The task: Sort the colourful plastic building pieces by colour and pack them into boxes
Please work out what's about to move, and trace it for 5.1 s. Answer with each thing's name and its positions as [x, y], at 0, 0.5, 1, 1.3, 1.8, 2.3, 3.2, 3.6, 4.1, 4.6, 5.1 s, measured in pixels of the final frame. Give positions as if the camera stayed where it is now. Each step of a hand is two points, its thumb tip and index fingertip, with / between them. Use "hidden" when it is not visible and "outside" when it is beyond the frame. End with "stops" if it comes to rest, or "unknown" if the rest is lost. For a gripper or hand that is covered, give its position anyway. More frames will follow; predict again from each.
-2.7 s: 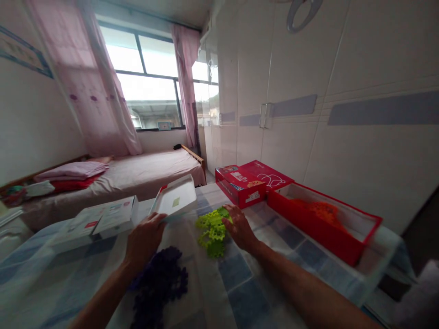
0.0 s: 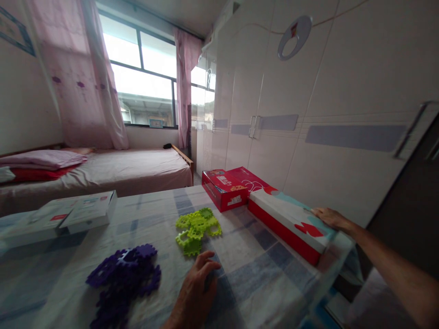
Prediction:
small white box base: [89, 224] [89, 224] [89, 224] [94, 211] [97, 213] [106, 209] [198, 203] [214, 214] [260, 250] [252, 239] [256, 232]
flat white printed box lid: [91, 208] [91, 208] [91, 208] [95, 201] [96, 203] [104, 201] [196, 195] [209, 203] [259, 229] [182, 234] [100, 240]
bunch of lime green building pieces: [192, 238] [192, 238] [192, 238] [185, 236] [184, 255] [186, 253] [194, 253] [193, 258] stops
left hand: [209, 281]/[222, 270] [201, 257]/[211, 245] [109, 210]/[83, 205] [110, 209]/[86, 205] [112, 214]/[97, 205] [119, 211]/[106, 205] [206, 209]/[197, 202] [214, 213]/[211, 210] [258, 250]/[260, 232] unknown
right hand: [313, 210]/[315, 217] [236, 217]/[233, 209] [198, 213]/[200, 207] [193, 218]/[194, 214] [197, 243]/[194, 235] [196, 244]/[193, 235] [206, 228]/[202, 224] [222, 205]/[218, 203] [274, 247]/[268, 233] [251, 262]/[259, 237] [267, 249]/[264, 235]

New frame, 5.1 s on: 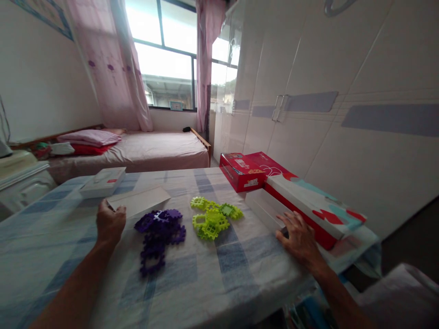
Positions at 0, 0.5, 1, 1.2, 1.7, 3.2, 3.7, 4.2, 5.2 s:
bunch of lime green building pieces: [211, 224] [211, 224] [216, 221] [213, 219] [212, 220] [210, 220] [211, 213] [218, 210] [253, 208]
left hand: [123, 204]/[118, 205] [132, 211]/[114, 206] [206, 213]/[205, 203] [209, 218]/[207, 209] [202, 212]/[204, 205] [201, 209]/[204, 204] [202, 210]/[209, 206] [198, 209]/[201, 201] [198, 209]/[204, 205]
right hand: [280, 229]/[278, 217] [277, 225]/[276, 219] [228, 215]/[232, 199] [215, 217]/[219, 201] [213, 225]/[214, 207] [208, 233]/[203, 216] [213, 219]/[211, 211] [222, 207]/[221, 206] unknown

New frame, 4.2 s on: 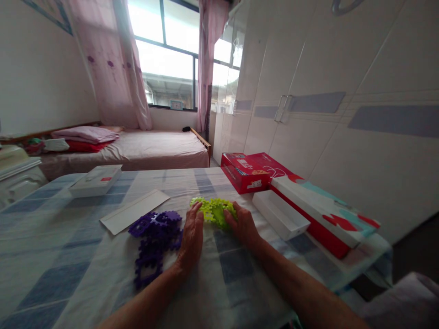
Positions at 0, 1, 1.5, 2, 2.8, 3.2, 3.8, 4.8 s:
bunch of lime green building pieces: [221, 213] [258, 212] [278, 212] [272, 207] [275, 212] stops
bunch of lime green building pieces: hidden [219, 224] [219, 224] [219, 224] [219, 224] [219, 224] [219, 221] [208, 224]

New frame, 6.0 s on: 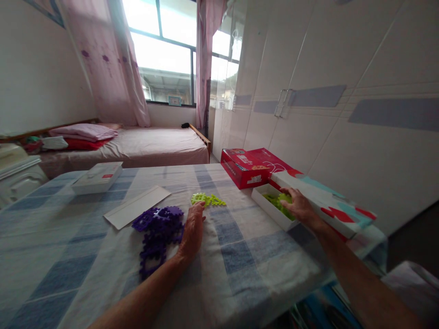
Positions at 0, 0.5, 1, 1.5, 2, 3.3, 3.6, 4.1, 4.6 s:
bunch of lime green building pieces: [208, 200] [208, 200] [208, 200] [205, 197] [199, 195] [271, 196] stops
left hand: [198, 206]/[206, 204] [199, 206]/[207, 204] [198, 206]/[204, 203] [200, 206]/[206, 202] [199, 206]/[206, 202] [198, 206]/[204, 203] [201, 208]/[207, 203] [200, 203]/[202, 194] [139, 215]/[127, 206]
right hand: [282, 200]/[279, 190] [287, 204]/[282, 202] [219, 200]/[219, 196] [217, 197]/[216, 197] [198, 201]/[201, 192] [282, 218]/[284, 218] [278, 215]/[279, 213] [316, 217]/[322, 206] [306, 236]/[308, 218]

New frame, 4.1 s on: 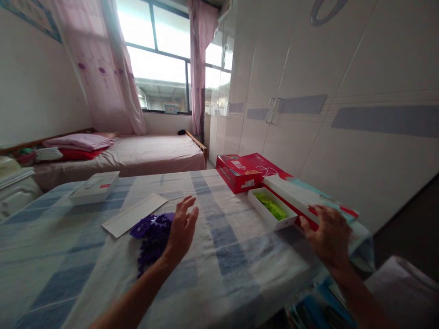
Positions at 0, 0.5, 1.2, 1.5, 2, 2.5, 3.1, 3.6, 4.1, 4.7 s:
flat white printed box lid: [135, 215] [141, 210] [202, 210] [240, 209] [270, 192] [271, 204] stops
small white box base: [93, 195] [93, 195] [93, 195] [93, 195] [93, 195] [93, 195] [93, 195] [101, 190] [147, 203] [222, 223]
flat white box lid with red mark: [96, 185] [96, 185] [96, 185] [96, 185] [96, 185] [96, 185] [96, 185] [98, 181] [143, 188] [214, 198]
left hand: [195, 208]/[198, 199] [137, 221]/[125, 213] unknown
right hand: [303, 217]/[309, 207] [293, 235]/[295, 218] [245, 246]/[248, 228] [228, 241]/[241, 213] [266, 206]/[276, 190] [264, 208]/[272, 198] [233, 207]/[236, 196] [229, 217]/[226, 206] [228, 214]/[224, 205] [236, 221]/[236, 205]

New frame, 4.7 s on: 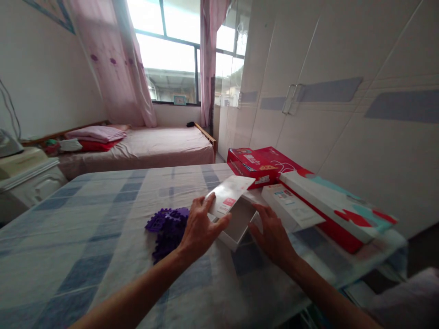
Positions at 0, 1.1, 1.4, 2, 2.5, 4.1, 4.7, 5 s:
small white box base: [237, 222] [265, 215] stops
flat white box lid with red mark: [228, 196] [148, 186] [148, 187] [150, 186] [162, 180] [179, 185] [176, 182] [176, 181]
bunch of purple building pieces: [168, 222] [168, 222] [168, 222] [168, 222] [168, 222] [186, 212] [255, 188] [263, 201]
left hand: [227, 213]/[217, 194] [152, 198]/[140, 197] [153, 198]/[140, 197] [154, 198]/[140, 197] [158, 197]/[155, 194] [164, 200]/[173, 204] [163, 198]/[169, 200] [163, 198]/[169, 201]
right hand: [251, 220]/[251, 204] [286, 232]/[273, 232] [295, 230]/[280, 229] [284, 228]/[267, 217] [164, 245]/[171, 206] [186, 219]/[185, 206] [250, 192]/[246, 185] [257, 198]/[257, 194]

